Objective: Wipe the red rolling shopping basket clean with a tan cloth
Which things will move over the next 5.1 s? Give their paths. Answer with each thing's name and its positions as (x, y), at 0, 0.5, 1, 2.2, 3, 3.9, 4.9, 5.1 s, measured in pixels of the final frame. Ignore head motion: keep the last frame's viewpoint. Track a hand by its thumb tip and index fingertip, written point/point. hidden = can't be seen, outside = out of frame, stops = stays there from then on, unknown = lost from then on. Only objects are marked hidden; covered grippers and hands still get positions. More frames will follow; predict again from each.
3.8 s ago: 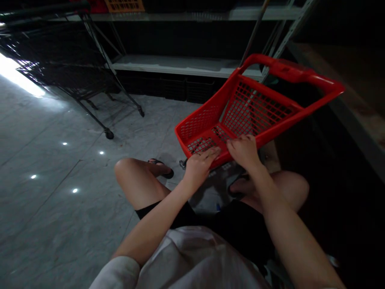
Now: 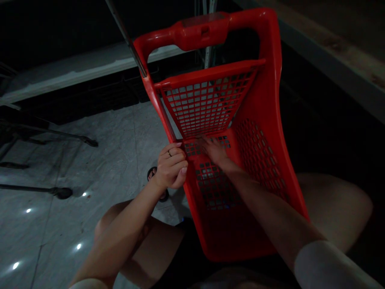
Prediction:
red rolling shopping basket: (226, 149) (223, 152) (226, 151) (221, 149) (219, 147) (217, 148) (217, 142) (217, 142)
tan cloth: (202, 144) (216, 101) (207, 113) (191, 103) (163, 94) (173, 115) (193, 125) (194, 137)
right hand: (207, 147)/(200, 140) (219, 104)/(217, 92) (199, 122)/(191, 117) (186, 120)/(176, 112) (171, 102)/(156, 93) (176, 120)/(169, 118) (191, 135)/(185, 132) (195, 143)/(188, 142)

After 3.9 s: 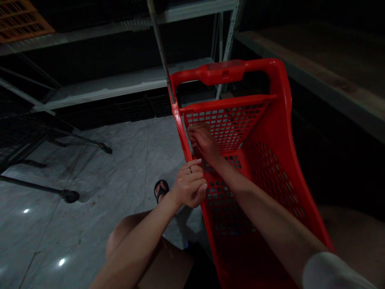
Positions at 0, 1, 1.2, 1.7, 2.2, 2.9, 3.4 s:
red rolling shopping basket: (241, 169) (241, 163) (241, 163) (238, 167) (237, 166) (233, 165) (233, 167)
tan cloth: (194, 132) (209, 143) (208, 154) (213, 120) (214, 152) (220, 153) (253, 102)
right hand: (197, 138)/(189, 136) (206, 152)/(200, 149) (209, 160)/(202, 158) (221, 123)/(213, 117) (220, 154)/(211, 151) (223, 156)/(216, 153) (255, 110)/(254, 97)

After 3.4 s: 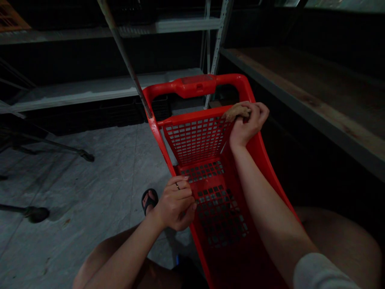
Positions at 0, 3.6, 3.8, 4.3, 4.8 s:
red rolling shopping basket: (220, 177) (224, 193) (222, 192) (218, 195) (218, 193)
tan cloth: (236, 113) hidden (204, 228) hidden hidden
left hand: (192, 203)/(190, 211) (180, 195)/(169, 189) (180, 198)/(169, 189) (178, 206)/(167, 190) (183, 200)/(175, 190)

